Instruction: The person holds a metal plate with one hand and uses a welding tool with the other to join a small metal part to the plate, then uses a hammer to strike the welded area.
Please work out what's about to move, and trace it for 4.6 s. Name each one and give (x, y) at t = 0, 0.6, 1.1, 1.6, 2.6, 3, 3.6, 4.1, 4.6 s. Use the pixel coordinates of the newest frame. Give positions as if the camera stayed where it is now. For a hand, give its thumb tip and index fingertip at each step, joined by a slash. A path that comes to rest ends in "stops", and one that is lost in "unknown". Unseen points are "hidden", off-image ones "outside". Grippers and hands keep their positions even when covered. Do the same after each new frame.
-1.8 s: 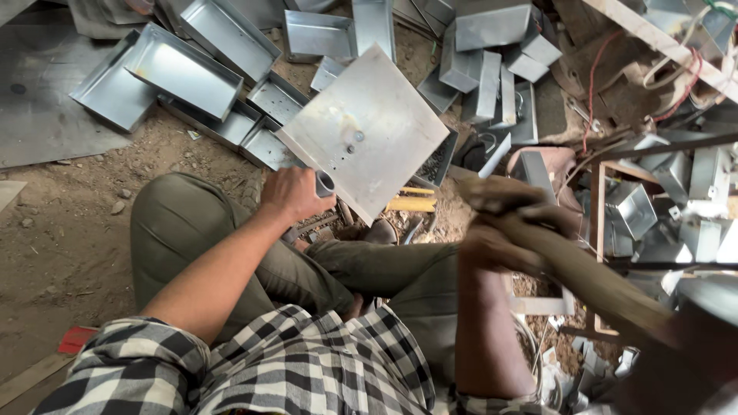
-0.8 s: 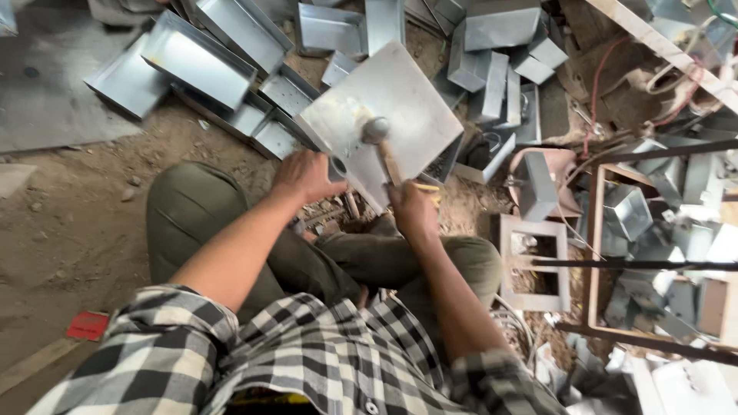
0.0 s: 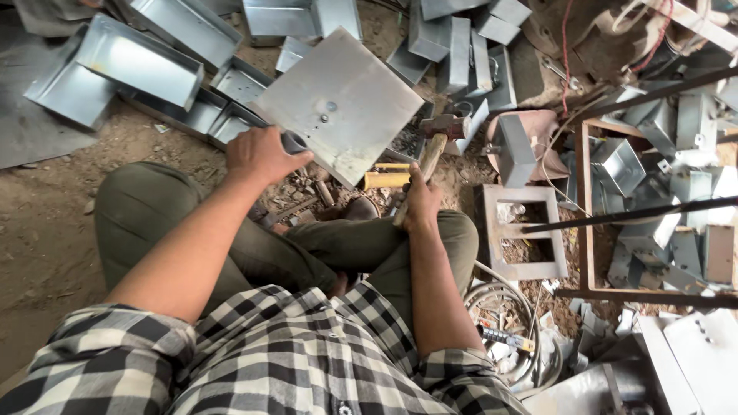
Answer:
square metal plate with socket: (337, 106) (329, 103) (335, 105) (344, 110) (358, 96) (342, 91) (341, 87) (341, 79) (362, 65)
wooden-handled hammer: (434, 150) (448, 186) (485, 195) stops
heavy steel gear: hidden hidden hidden hidden (347, 131) (347, 131) (347, 131) (347, 131) (341, 112)
left hand: (312, 160)/(280, 153) (307, 161)/(272, 146) (309, 160)/(283, 149) (316, 153)/(288, 148) (282, 154)/(285, 160) (270, 148)/(268, 156) (262, 158)/(266, 170) (262, 154)/(269, 165) (268, 154)/(283, 157)
right hand: (414, 165)/(408, 181) (456, 174)/(454, 174) (464, 151)/(453, 145) (385, 151)/(392, 139) (389, 154)/(396, 122) (381, 156)/(385, 132) (371, 158)/(371, 137) (314, 176)/(366, 157) (297, 146)/(364, 143)

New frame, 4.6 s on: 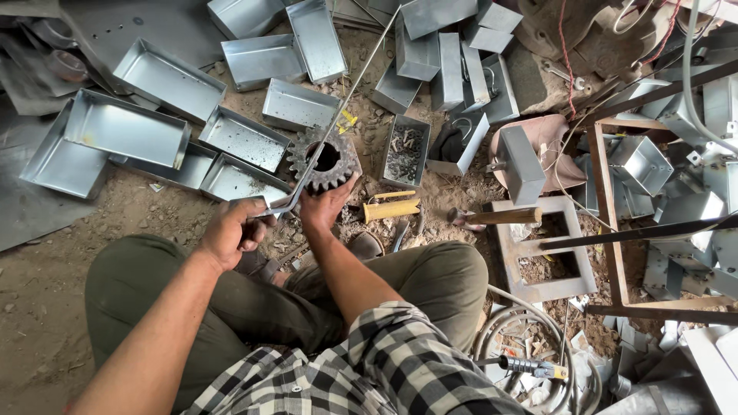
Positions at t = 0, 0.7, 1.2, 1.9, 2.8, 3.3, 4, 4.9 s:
square metal plate with socket: (346, 104) (344, 139) (343, 210) (319, 181) (302, 186) stops
left hand: (258, 204)/(274, 205) (262, 184)/(268, 195) (298, 187)/(280, 172) (294, 198)/(271, 183) (258, 246)/(247, 231) (252, 237)/(237, 244) (255, 236)/(247, 233) (258, 235)/(242, 240)
right hand: (293, 186)/(359, 176) (393, 172)/(392, 158) (448, 187)/(415, 177) (395, 174)/(384, 178) (393, 185)/(392, 183) (385, 186)/(419, 179) (383, 187)/(410, 178) (367, 181)/(382, 162)

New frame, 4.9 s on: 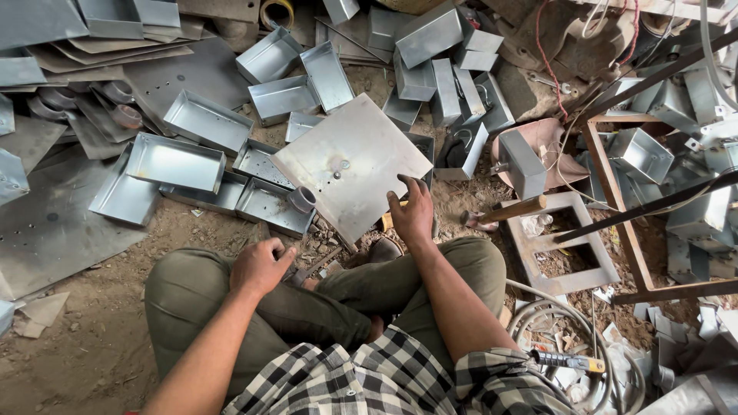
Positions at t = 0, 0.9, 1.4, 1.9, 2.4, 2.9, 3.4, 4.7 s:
left hand: (294, 250)/(280, 257) (256, 246)/(235, 214) (67, 281)/outside (32, 213)/outside outside outside outside (318, 232)/(279, 171)
right hand: (390, 193)/(401, 176) (405, 214)/(420, 159) (585, 390)/(564, 216) (604, 401)/(598, 229) (541, 331)/(547, 186) (500, 312)/(510, 186) (494, 318)/(509, 188) (416, 221)/(425, 206)

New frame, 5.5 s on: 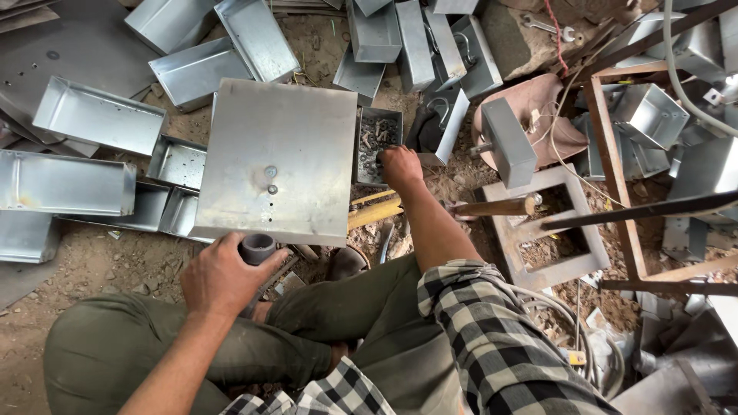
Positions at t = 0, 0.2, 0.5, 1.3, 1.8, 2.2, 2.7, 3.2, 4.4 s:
square metal plate with socket: (280, 161) (281, 159) (278, 162) (285, 178) (293, 186) (312, 158) (263, 151) (270, 158) (298, 139)
left hand: (285, 255)/(247, 244) (285, 256)/(246, 246) (280, 256)/(241, 249) (269, 254)/(213, 243) (265, 246)/(236, 253) (267, 212)/(254, 231) (240, 230)/(256, 244) (249, 236)/(260, 242) (266, 234)/(275, 234)
right hand: (390, 168)/(385, 165) (387, 162)/(385, 165) (377, 160)/(381, 155) (386, 197)/(383, 189) (386, 198)/(385, 188) (400, 200)/(400, 192) (332, 216)/(330, 205) (294, 204)/(291, 196) (309, 196)/(309, 189)

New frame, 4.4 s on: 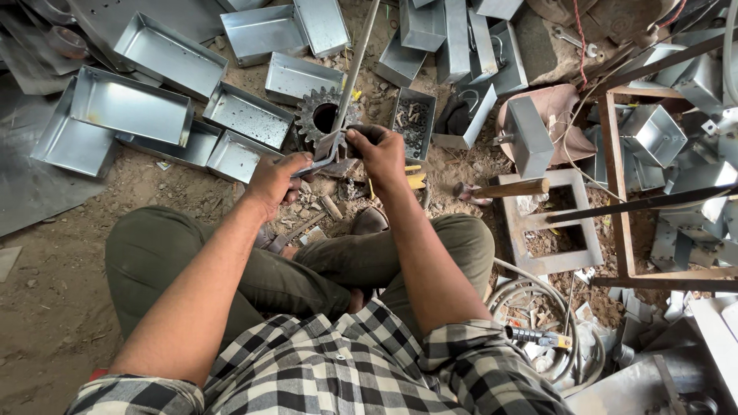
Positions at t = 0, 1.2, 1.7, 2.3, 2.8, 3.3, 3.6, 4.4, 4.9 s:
square metal plate with socket: (353, 75) (354, 70) (350, 75) (357, 67) (367, 72) (371, 102) (352, 111) (341, 104) (347, 103)
left hand: (307, 159)/(312, 164) (309, 161)/(314, 165) (309, 160)/(314, 164) (314, 161)/(317, 166) (324, 155)/(324, 164) (329, 147)/(303, 165) (324, 159)/(294, 162) (312, 157)/(289, 160) (313, 163)/(290, 165)
right hand: (349, 133)/(349, 130) (349, 128)/(348, 137) (346, 131)/(346, 133) (353, 130)/(350, 133) (367, 140)/(362, 133) (356, 160)/(349, 152) (338, 163)/(324, 162) (340, 168)/(330, 176) (452, 159)/(441, 159)

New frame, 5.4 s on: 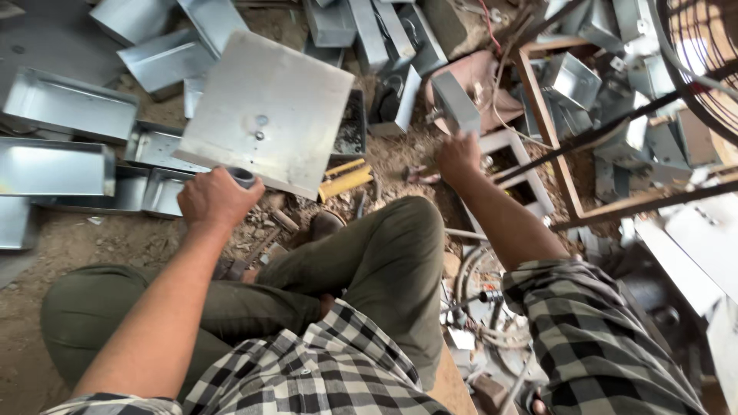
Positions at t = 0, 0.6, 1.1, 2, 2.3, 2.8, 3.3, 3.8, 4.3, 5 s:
wooden-handled hammer: (431, 174) (426, 160) (276, 157) (280, 151) (276, 157) (423, 125) (417, 178) (417, 174) stops
left hand: (260, 183)/(234, 191) (261, 179)/(236, 193) (264, 182)/(234, 190) (269, 187)/(243, 191) (266, 188)/(242, 190) (253, 184)/(223, 191) (246, 187)/(216, 192) (245, 188)/(211, 194) (248, 187)/(219, 195) (251, 189)/(235, 201)
right hand: (440, 165)/(446, 152) (431, 182)/(448, 179) (292, 179)/(306, 165) (299, 179)/(305, 148) (285, 177)/(292, 149) (432, 152)/(452, 120) (421, 199)/(431, 185) (359, 128)/(358, 115) (351, 132)/(348, 132) (346, 100)/(346, 94)

